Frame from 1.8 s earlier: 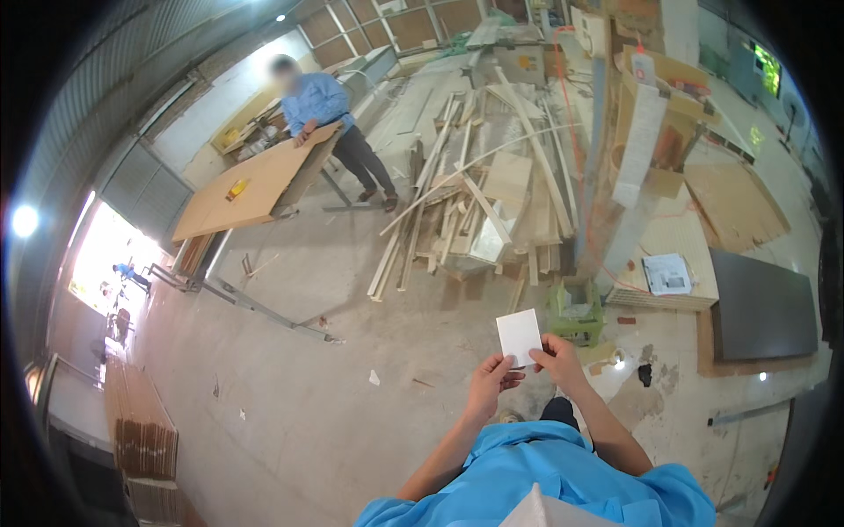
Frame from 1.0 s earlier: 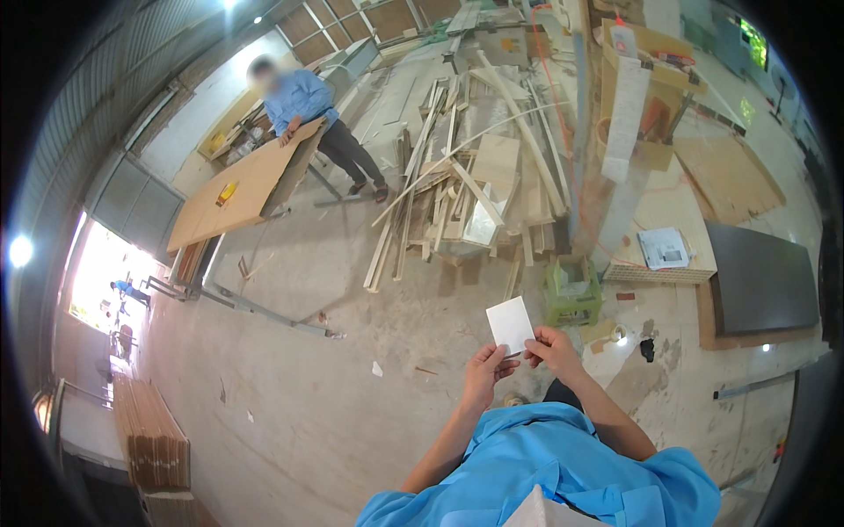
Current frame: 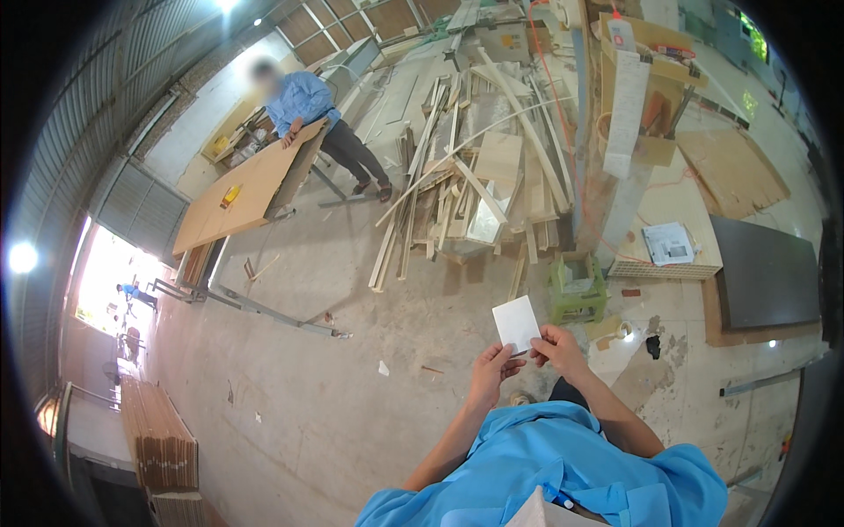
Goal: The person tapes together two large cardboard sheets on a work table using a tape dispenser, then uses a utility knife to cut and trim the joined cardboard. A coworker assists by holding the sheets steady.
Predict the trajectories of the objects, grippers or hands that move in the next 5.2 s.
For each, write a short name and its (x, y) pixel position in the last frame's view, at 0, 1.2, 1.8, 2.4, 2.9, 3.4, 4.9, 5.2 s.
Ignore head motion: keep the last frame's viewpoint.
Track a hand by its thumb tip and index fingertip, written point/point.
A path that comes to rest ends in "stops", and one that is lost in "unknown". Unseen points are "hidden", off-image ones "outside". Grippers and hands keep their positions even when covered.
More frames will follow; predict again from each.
white paper label sheet: (517, 324) (567, 245) (581, 223) (699, 82) (645, 107) (682, 89) (683, 41) (686, 42)
left hand: (508, 346)/(513, 346) (576, 256)/(578, 255) (603, 222)/(604, 226) (631, 183)/(632, 184) (649, 102)/(648, 106) (671, 97)/(673, 102) stops
right hand: (534, 341)/(531, 342) (599, 253)/(595, 261) (619, 215)/(614, 220) (711, 113)/(710, 108) (673, 121)/(666, 117) (696, 73)/(694, 66) (697, 73)/(694, 73) (698, 74)/(696, 75)

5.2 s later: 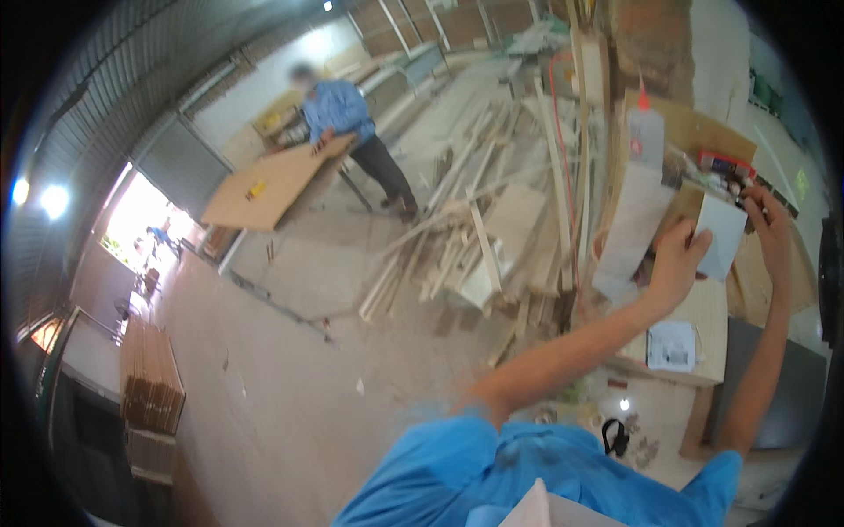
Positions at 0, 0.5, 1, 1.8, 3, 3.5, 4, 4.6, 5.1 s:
white paper label sheet: (719, 236) (732, 244) (741, 232) (726, 223) (327, 279) hidden hidden hidden hidden
left hand: (706, 229)/(709, 237) (710, 229)/(711, 233) (710, 223)/(710, 229) (700, 219)/(703, 224) (408, 410)/(408, 406) (337, 402)/(339, 400) (282, 395)/(287, 398) (249, 281)/(250, 279) (266, 238)/(273, 219)
right hand: (749, 200)/(747, 199) (745, 194)/(741, 191) (756, 178)/(753, 179) (730, 189)/(733, 189) (325, 274)/(333, 202) (191, 267)/(183, 238) unknown

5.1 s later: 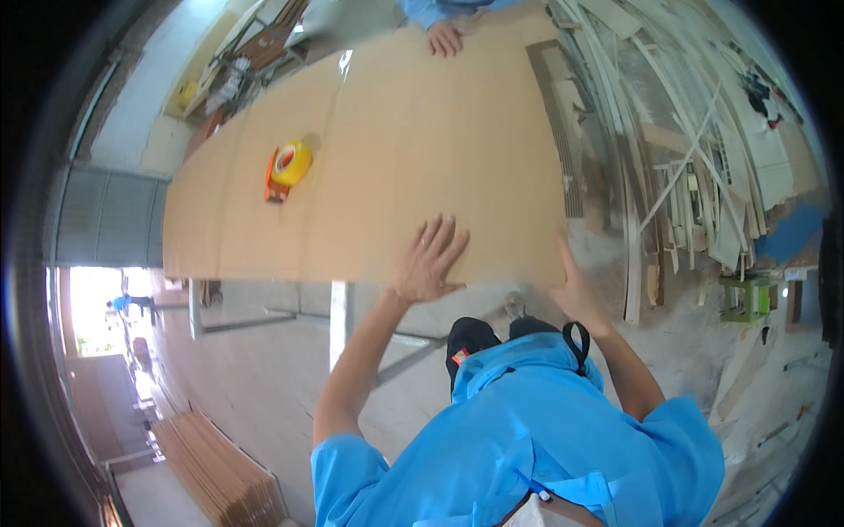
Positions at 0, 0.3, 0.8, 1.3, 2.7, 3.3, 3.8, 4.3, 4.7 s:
large brown cardboard wrapping sheet: (376, 178) (376, 178) (376, 178) (384, 149) (357, 126) (408, 147) (400, 167) (406, 158) (370, 148)
left hand: (464, 285)/(465, 232) (461, 295)/(468, 241) (505, 290)/(522, 246) (499, 281)/(512, 238) (483, 195)/(491, 192) (466, 297)/(473, 236) (482, 289)/(491, 235) (492, 280)/(509, 237) (529, 284)/(541, 244)
right hand: (538, 285)/(556, 231) (536, 292)/(567, 238) (537, 290)/(528, 281) (534, 293)/(536, 279) (510, 282)/(497, 265) (541, 261)/(543, 254) (535, 292)/(517, 266) (496, 278)/(496, 254) (531, 285)/(525, 261)

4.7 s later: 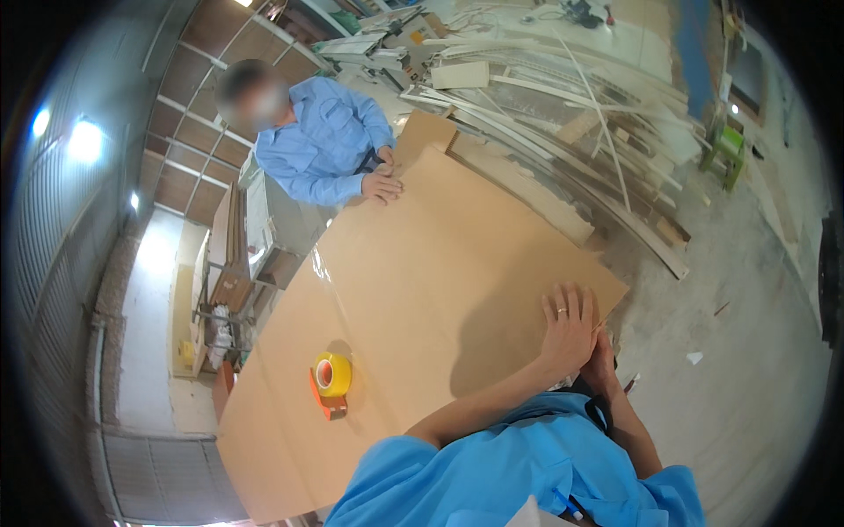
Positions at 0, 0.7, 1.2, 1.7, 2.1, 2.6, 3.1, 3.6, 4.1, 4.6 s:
large brown cardboard wrapping sheet: (396, 323) (433, 279) (429, 319) (430, 318) (385, 329) (395, 329) (395, 327) (387, 338) (386, 333) (400, 327)
left hand: (599, 325)/(583, 288) (603, 305)/(595, 283) (609, 301)/(604, 279) (575, 347)/(576, 316) (582, 334)/(578, 305) (586, 339)/(581, 307) (578, 345)/(574, 314) (583, 341)/(576, 312) stops
right hand: (600, 325)/(580, 313) (596, 311)/(583, 300) (599, 308)/(590, 300) (591, 326)/(581, 321) (589, 328)/(581, 322) (587, 333)/(576, 332) stops

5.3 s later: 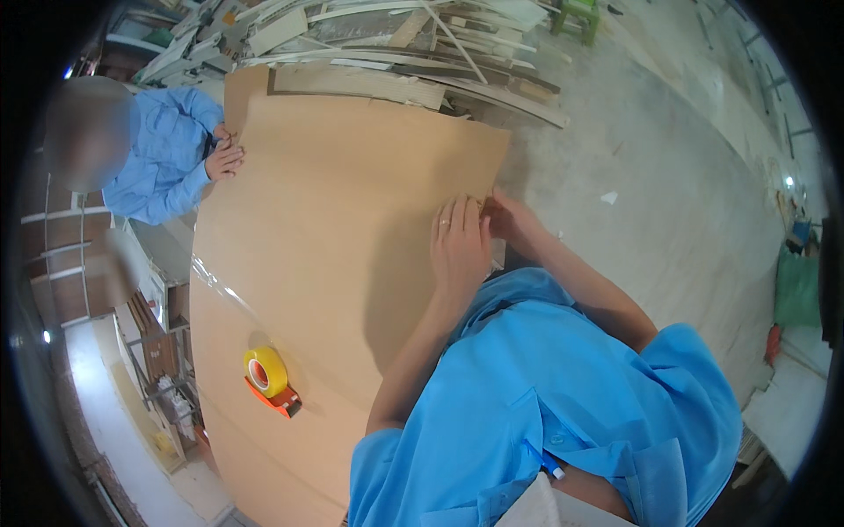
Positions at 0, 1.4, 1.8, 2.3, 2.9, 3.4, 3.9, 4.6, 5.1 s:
large brown cardboard wrapping sheet: (316, 270) (315, 278) (321, 278) (306, 287) (309, 301) (311, 305) (313, 303) (316, 306) (307, 310)
left hand: (483, 222)/(469, 194) (439, 219)/(434, 196) (443, 217)/(436, 196) (378, 220)/(380, 203) (331, 247)/(353, 215) (347, 228)/(345, 224) (344, 234)/(350, 225) (363, 243)/(358, 234) (413, 251)/(410, 245)
right hand: (490, 190)/(472, 199) (470, 198)/(465, 205) (472, 196)/(465, 193) (471, 209)/(464, 196) (465, 234)/(429, 211) (460, 276)/(426, 235) (449, 246)/(426, 226) (430, 249)/(404, 222) (433, 253)/(404, 224)

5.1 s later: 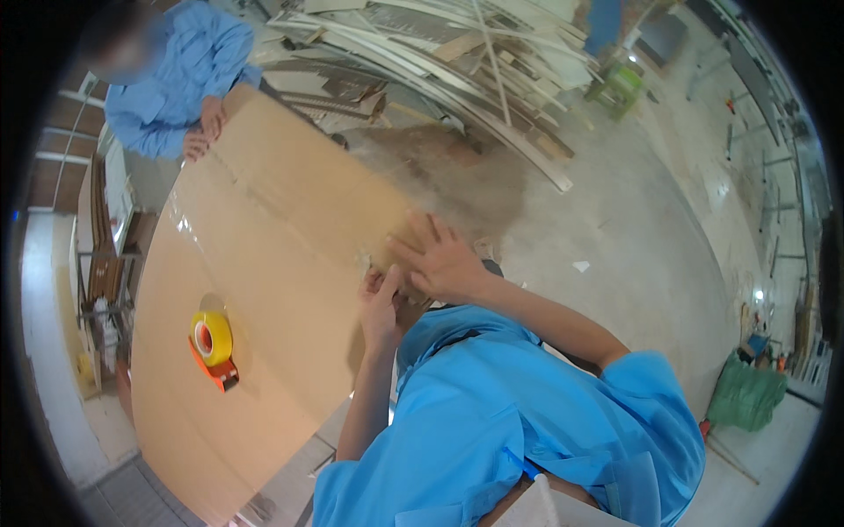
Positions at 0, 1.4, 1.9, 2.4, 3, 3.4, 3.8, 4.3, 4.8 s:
large brown cardboard wrapping sheet: (264, 283) (256, 312) stops
orange tape dispenser with yellow tape roll: (212, 347) (228, 346) (250, 319) (238, 142) (246, 144) (244, 142) (235, 140) (233, 148) (273, 169)
left hand: (396, 268)/(393, 261) (443, 276)/(422, 254) (452, 278)/(422, 242) (444, 288)/(411, 245) (438, 298)/(414, 250) (438, 307)/(425, 273) (428, 307)/(419, 278) (426, 304)/(419, 280) (430, 303)/(416, 273)
right hand: (413, 276)/(395, 240) (211, 349)/(202, 353) (247, 310)/(234, 302) (233, 140)/(239, 106) (232, 155)/(247, 149) (228, 150)/(250, 156) (217, 144)/(235, 145) (212, 148)/(234, 153) (245, 170)/(265, 172)

